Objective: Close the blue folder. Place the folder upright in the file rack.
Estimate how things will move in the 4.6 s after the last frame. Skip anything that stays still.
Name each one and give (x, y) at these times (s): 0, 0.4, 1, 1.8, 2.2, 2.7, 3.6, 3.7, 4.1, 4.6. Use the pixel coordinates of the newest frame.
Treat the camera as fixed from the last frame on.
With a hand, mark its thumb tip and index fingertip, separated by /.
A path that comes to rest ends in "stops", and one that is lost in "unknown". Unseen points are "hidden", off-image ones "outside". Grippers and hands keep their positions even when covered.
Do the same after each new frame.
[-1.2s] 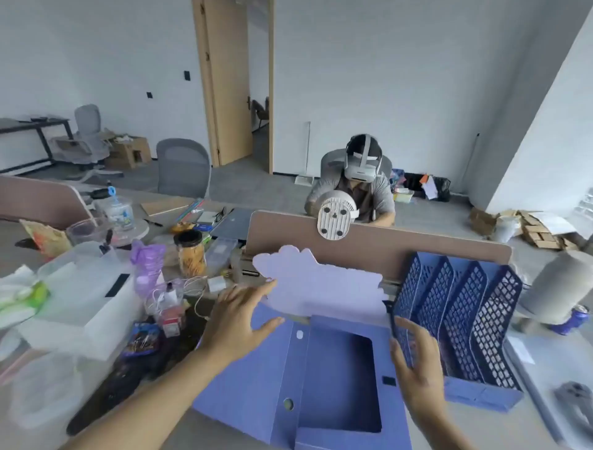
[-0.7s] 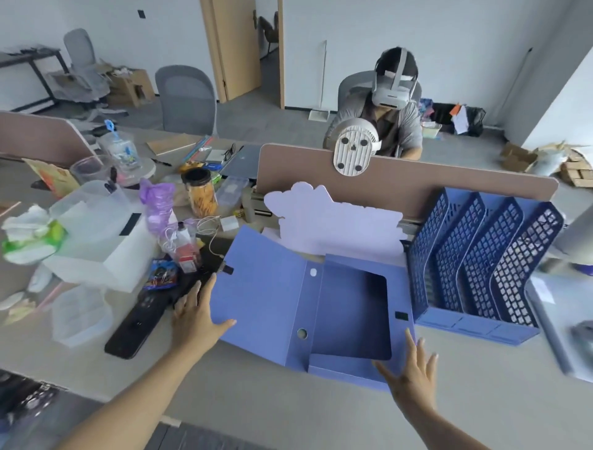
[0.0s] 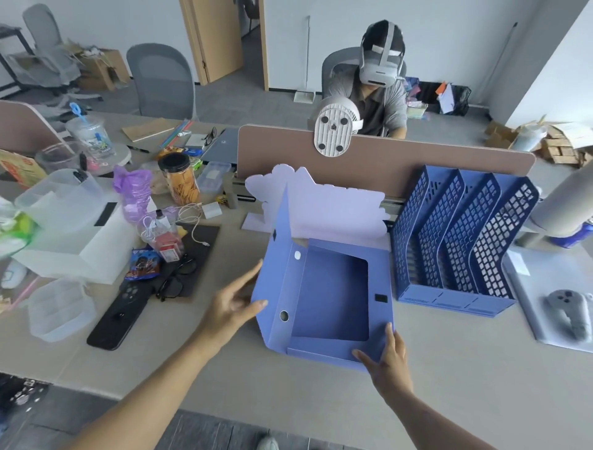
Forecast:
blue box folder: (324, 297) (342, 293) (348, 294) (355, 301) (354, 302) (353, 300) (348, 267) (357, 259) (457, 250) (505, 224)
left hand: (265, 304)/(261, 266) (334, 317)/(334, 280) (332, 310)/(316, 277) (339, 324)/(325, 284) (339, 326)/(325, 284) (338, 323)/(323, 281) (319, 281)/(297, 244) (326, 274)/(305, 234) (405, 262)/(394, 214) (494, 203)/(469, 176)
right hand: (353, 351)/(390, 324) (362, 277)/(365, 267) (381, 327)/(388, 298) (387, 352)/(391, 324) (381, 333)/(393, 303) (384, 330)/(390, 304) (390, 270)/(398, 261) (395, 266)/(412, 246) (496, 264)/(524, 241) (505, 232)/(549, 215)

